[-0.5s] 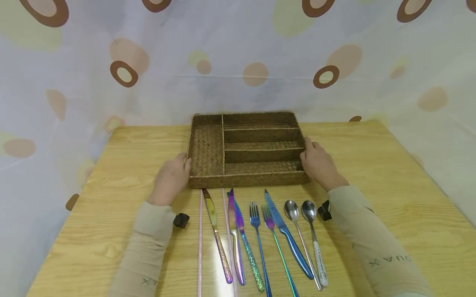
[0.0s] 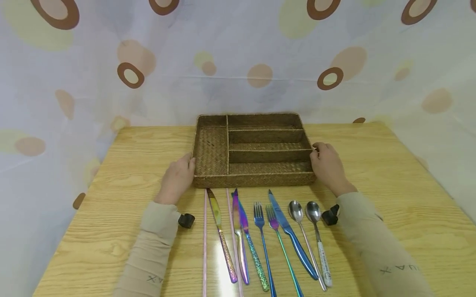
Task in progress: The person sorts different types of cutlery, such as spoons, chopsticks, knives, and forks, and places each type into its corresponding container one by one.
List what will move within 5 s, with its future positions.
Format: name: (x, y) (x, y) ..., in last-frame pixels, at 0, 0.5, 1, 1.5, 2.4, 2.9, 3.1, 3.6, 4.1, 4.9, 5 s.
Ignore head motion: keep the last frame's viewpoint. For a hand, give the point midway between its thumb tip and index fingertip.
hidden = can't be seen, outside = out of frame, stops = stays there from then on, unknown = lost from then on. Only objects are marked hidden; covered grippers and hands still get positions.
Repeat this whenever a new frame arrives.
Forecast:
white-handled spoon: (319, 241) (319, 241) (318, 234) (318, 234) (304, 181) (282, 167) (277, 164) (266, 172) (262, 173) stops
right hand: (316, 148) (324, 179) (320, 237) (319, 239) (313, 186) (289, 166) (283, 163) (274, 164) (275, 167) (300, 196) (302, 205)

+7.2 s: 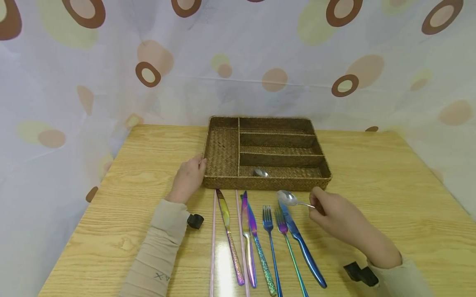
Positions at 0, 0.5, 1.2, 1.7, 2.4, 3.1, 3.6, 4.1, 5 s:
all-metal silver spoon: (315, 208) (295, 178) (274, 176) (275, 174) (279, 175) stops
blue knife: (299, 238) (299, 238) (299, 238) (299, 238) (299, 238) (299, 237) (300, 237) (303, 237) (310, 226)
right hand: (314, 205) (295, 178) (277, 172) (278, 174) (298, 191) (302, 236) (307, 240) (313, 242) (315, 231)

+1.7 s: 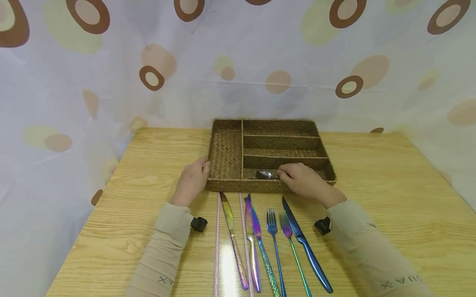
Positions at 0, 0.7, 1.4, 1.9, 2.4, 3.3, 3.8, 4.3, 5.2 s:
blue knife: (303, 241) (303, 241) (304, 240) (305, 241) (308, 241) (315, 230) (308, 195) (298, 170) (278, 154)
right hand: (282, 176) (302, 194) (307, 240) (312, 244) (318, 246) (320, 234) (315, 200) (300, 173) (284, 153)

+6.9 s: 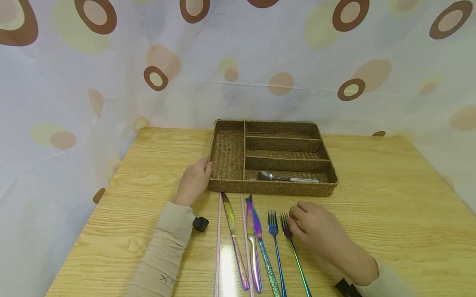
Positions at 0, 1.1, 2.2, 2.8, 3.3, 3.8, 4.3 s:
purple and green iridescent fork: (297, 258) (300, 256) (311, 233) (303, 187) (297, 165) (296, 148) (296, 133)
right hand: (293, 218) (305, 258) (312, 228) (310, 193) (303, 168) (299, 148) (297, 133)

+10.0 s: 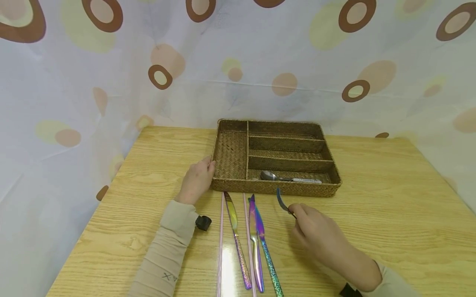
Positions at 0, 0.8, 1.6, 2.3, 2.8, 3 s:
blue fork: (302, 223) (305, 206) (305, 174) (300, 154) (291, 134) (289, 129)
right hand: (297, 213) (298, 203) (301, 175) (294, 156) (285, 137) (284, 131)

